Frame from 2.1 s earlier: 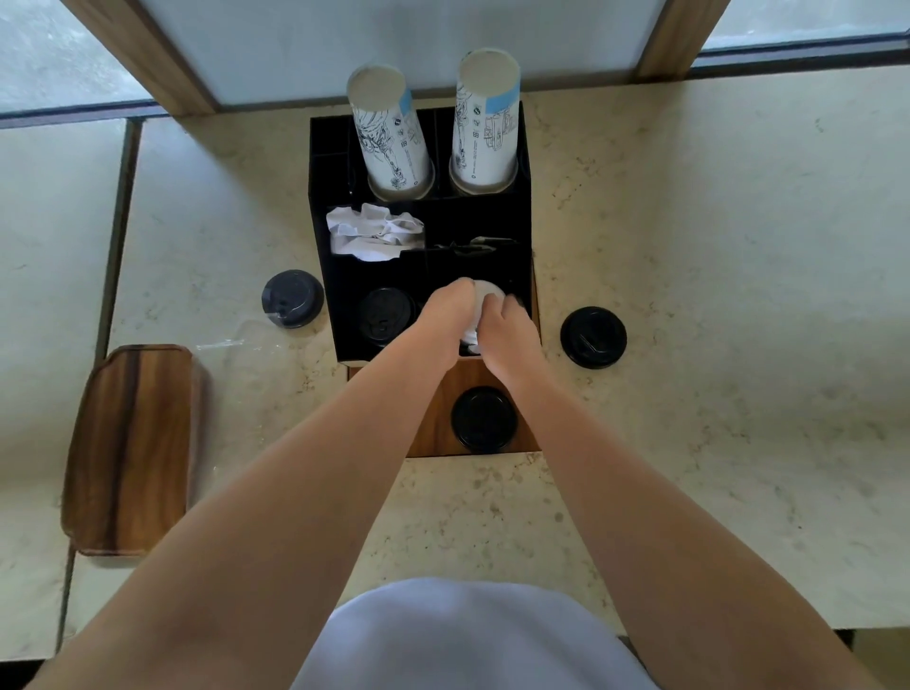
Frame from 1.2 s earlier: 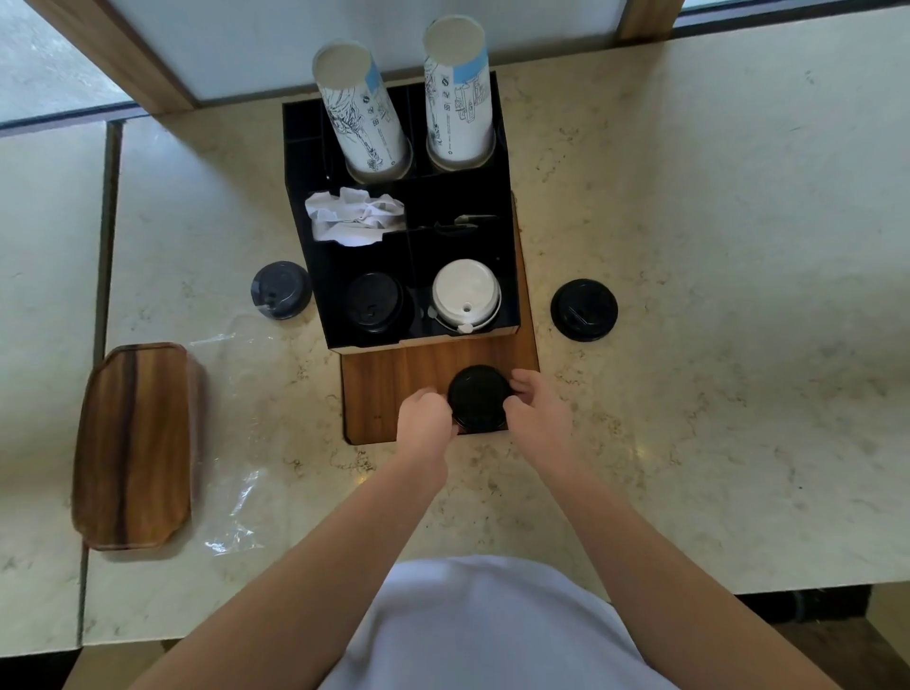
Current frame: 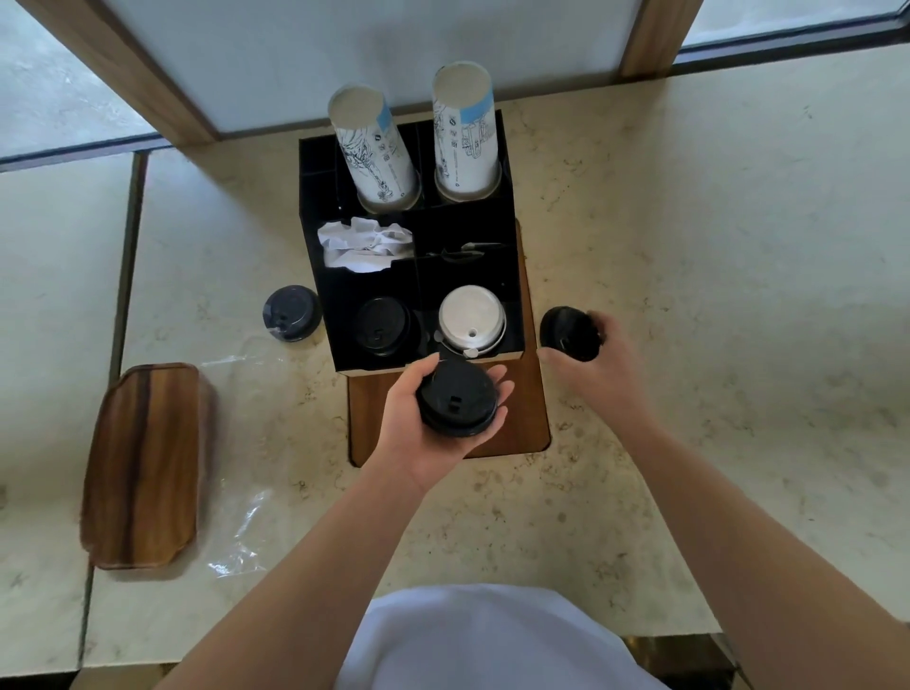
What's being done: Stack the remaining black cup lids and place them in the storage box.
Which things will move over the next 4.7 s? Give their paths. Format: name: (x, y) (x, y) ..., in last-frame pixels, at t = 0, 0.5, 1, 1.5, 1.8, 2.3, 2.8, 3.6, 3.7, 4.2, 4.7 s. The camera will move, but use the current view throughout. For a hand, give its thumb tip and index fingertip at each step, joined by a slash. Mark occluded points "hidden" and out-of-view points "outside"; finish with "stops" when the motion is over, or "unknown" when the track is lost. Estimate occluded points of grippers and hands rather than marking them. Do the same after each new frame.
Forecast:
black cup lid: (458, 397) (437, 460) (421, 480) (347, 525) (287, 559) (196, 471) (212, 429) (239, 515) (253, 533) hidden hidden
black cup lid: (570, 333) (473, 439) (453, 464) (361, 518) (306, 543) (190, 445) (204, 405) (247, 503) (262, 520) hidden hidden
black cup lid: (291, 313) (291, 313) (291, 313) (291, 313) (291, 313) (291, 313) (287, 318) (258, 478) (271, 497) (295, 524) (333, 433)
left hand: (451, 361)/(484, 369) (438, 391)/(484, 411) (411, 402)/(490, 425) (348, 458)/(435, 492) (309, 488)/(368, 507) (179, 424)/(223, 409) (182, 383)/(226, 372) (243, 433)/(291, 438) (254, 442)/(307, 450) (254, 454)/(344, 467) (317, 425)/(340, 405)
right hand: (539, 350)/(583, 313) (466, 483)/(465, 386) (437, 522)/(442, 413) (350, 552)/(364, 497) (282, 592)/(317, 493) (227, 399)/(262, 362) (296, 337)/(281, 297) (261, 530)/(219, 434) (279, 547)/(227, 448) (299, 581)/(240, 476) (373, 416)/(373, 414)

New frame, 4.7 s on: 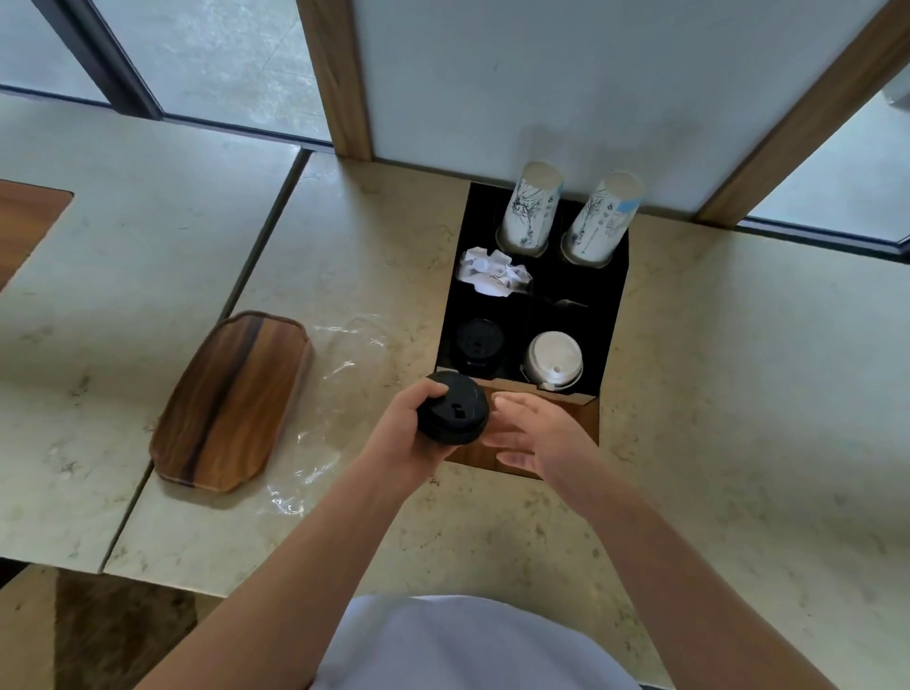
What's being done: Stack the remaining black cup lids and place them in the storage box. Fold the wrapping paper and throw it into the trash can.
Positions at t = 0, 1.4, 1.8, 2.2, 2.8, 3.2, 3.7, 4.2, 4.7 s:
black cup lid: (452, 407) (484, 329) (479, 339) (480, 337) (485, 333) (486, 330) (477, 334) stops
left hand: (451, 393)/(459, 387) (468, 278)/(476, 308) (450, 293)/(461, 317) (453, 292)/(457, 317) (477, 306)/(466, 329) (475, 329)/(471, 333) (470, 370)/(482, 333) (425, 365)/(432, 336) (273, 505)/(237, 524)
right hand: (496, 400)/(489, 401) (507, 339)/(501, 346) (505, 358)/(495, 349) (502, 360)/(495, 361) (479, 351)/(508, 318) (480, 359)/(508, 320) (479, 373)/(482, 336) (494, 361)/(489, 332) (358, 443)/(366, 444)

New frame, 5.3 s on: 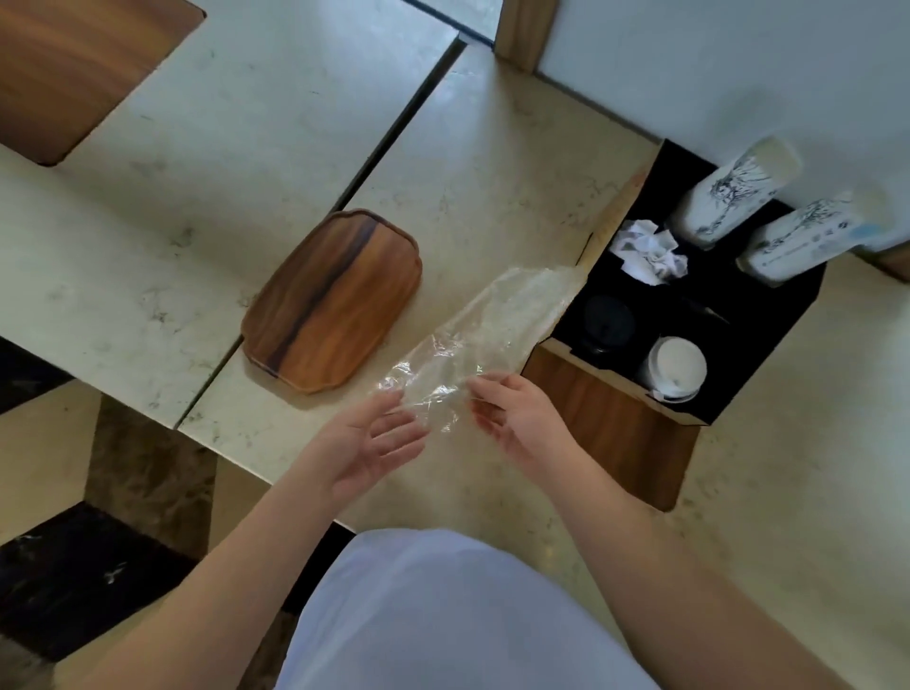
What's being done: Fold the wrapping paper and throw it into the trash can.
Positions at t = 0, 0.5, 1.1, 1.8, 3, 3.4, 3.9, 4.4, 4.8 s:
clear plastic wrapper: (476, 349) (631, 423) (770, 618) (775, 644) (628, 502) (600, 510) (602, 509) (599, 511) (611, 500)
left hand: (405, 394)/(408, 398) (568, 448)/(596, 452) (868, 525)/(823, 526) (871, 524)/(826, 546) (580, 519)/(566, 515) (549, 519)/(531, 522) (522, 536)/(516, 533) (522, 514)/(507, 518) (598, 402)/(599, 385)
right hand: (467, 384)/(472, 381) (653, 508)/(719, 410) outside outside (631, 549)/(624, 551) (594, 593)/(592, 595) (597, 584)/(599, 580) (606, 574)/(619, 584) (687, 457)/(702, 444)

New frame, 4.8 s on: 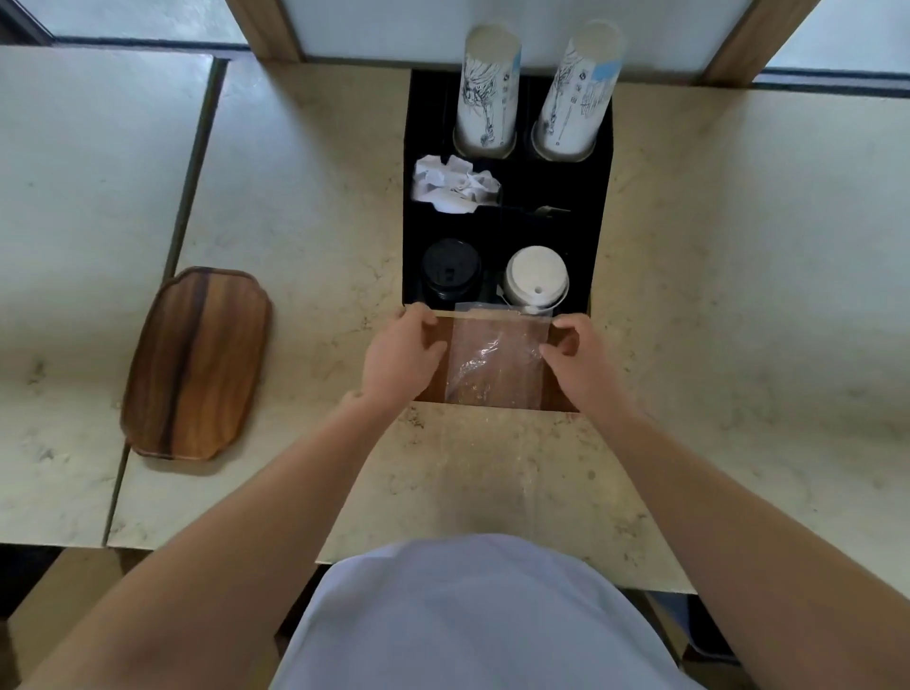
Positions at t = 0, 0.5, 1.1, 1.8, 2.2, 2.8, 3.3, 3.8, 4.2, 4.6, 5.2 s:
left hand: (438, 342)/(433, 327) (472, 312)/(471, 301) (458, 339)/(460, 339) (468, 331)/(466, 330) (462, 332)/(465, 337) (454, 348)/(458, 344) (453, 365)/(461, 334) (460, 341)/(455, 342) (465, 343)/(458, 339) (459, 350)/(453, 348) (457, 349)/(460, 354)
right hand: (542, 346)/(552, 328) (531, 321)/(541, 306) (532, 343)/(530, 344) (534, 334)/(537, 342) (538, 334)/(540, 345) (541, 340)/(546, 349) (548, 350)/(528, 326) (527, 340)/(533, 330) (524, 356)/(538, 340) (527, 363)/(538, 351) (530, 357)/(532, 361)

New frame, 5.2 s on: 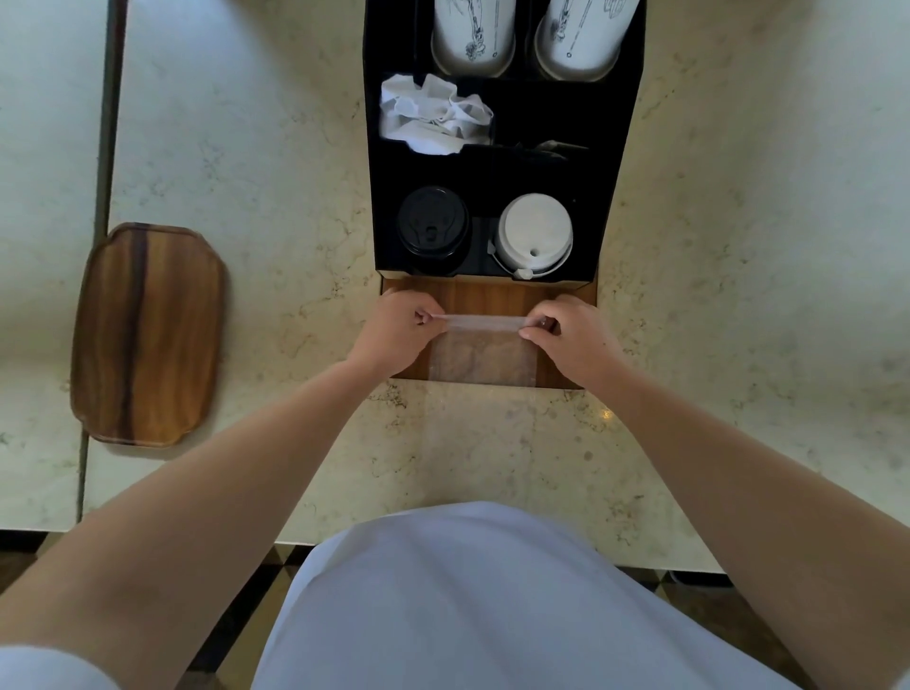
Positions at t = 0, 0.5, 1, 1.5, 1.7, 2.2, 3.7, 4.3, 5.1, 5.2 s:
clear plastic wrapper: (482, 404) (480, 407) (481, 409) (481, 411) (480, 410) (482, 417) (478, 421) stops
left hand: (443, 320)/(446, 325) (430, 332)/(435, 329) (447, 333)/(441, 340) (456, 349)/(433, 333) (450, 359)/(437, 321) (440, 351)/(443, 351) (441, 370)/(439, 365) (415, 391)/(427, 382) (442, 390)/(427, 368) (439, 391)/(427, 372)
right hand: (526, 328)/(528, 333) (540, 340)/(535, 340) (537, 346)/(527, 331) (526, 349)/(529, 320) (523, 351)/(524, 321) (532, 351)/(534, 359) (522, 379)/(528, 369) (533, 400)/(524, 385) (514, 400)/(521, 375) (514, 404)/(522, 379)

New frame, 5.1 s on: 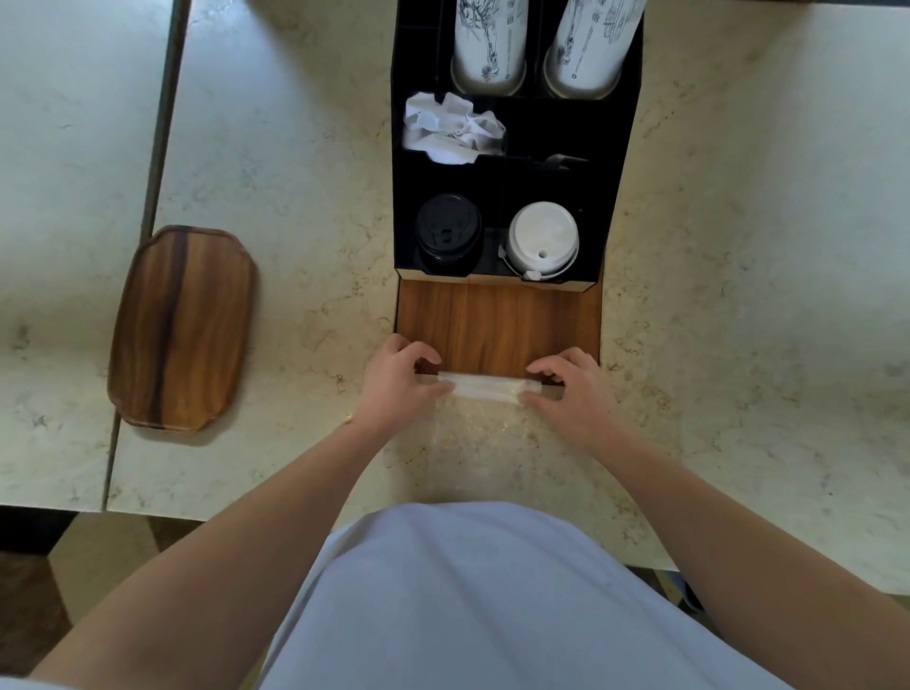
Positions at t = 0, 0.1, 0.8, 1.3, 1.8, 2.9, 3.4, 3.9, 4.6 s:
clear plastic wrapper: (485, 423) (485, 423) (483, 432) (475, 439) (470, 441) (474, 442) (479, 446) (481, 450) (471, 450)
left hand: (453, 384)/(439, 364) (450, 386)/(439, 367) (434, 394)/(434, 392) (422, 404)/(426, 403) (416, 410)/(419, 412) (452, 408)/(439, 396) (452, 404)/(454, 403) (434, 427)/(450, 421) (449, 430)/(446, 402)
right hand: (522, 397)/(529, 373) (522, 400)/(529, 377) (534, 402)/(537, 402) (544, 419)/(527, 396) (513, 424)/(498, 412) (502, 404)/(501, 398) (504, 406)/(504, 408) (527, 420)/(511, 421) (498, 436)/(506, 419)

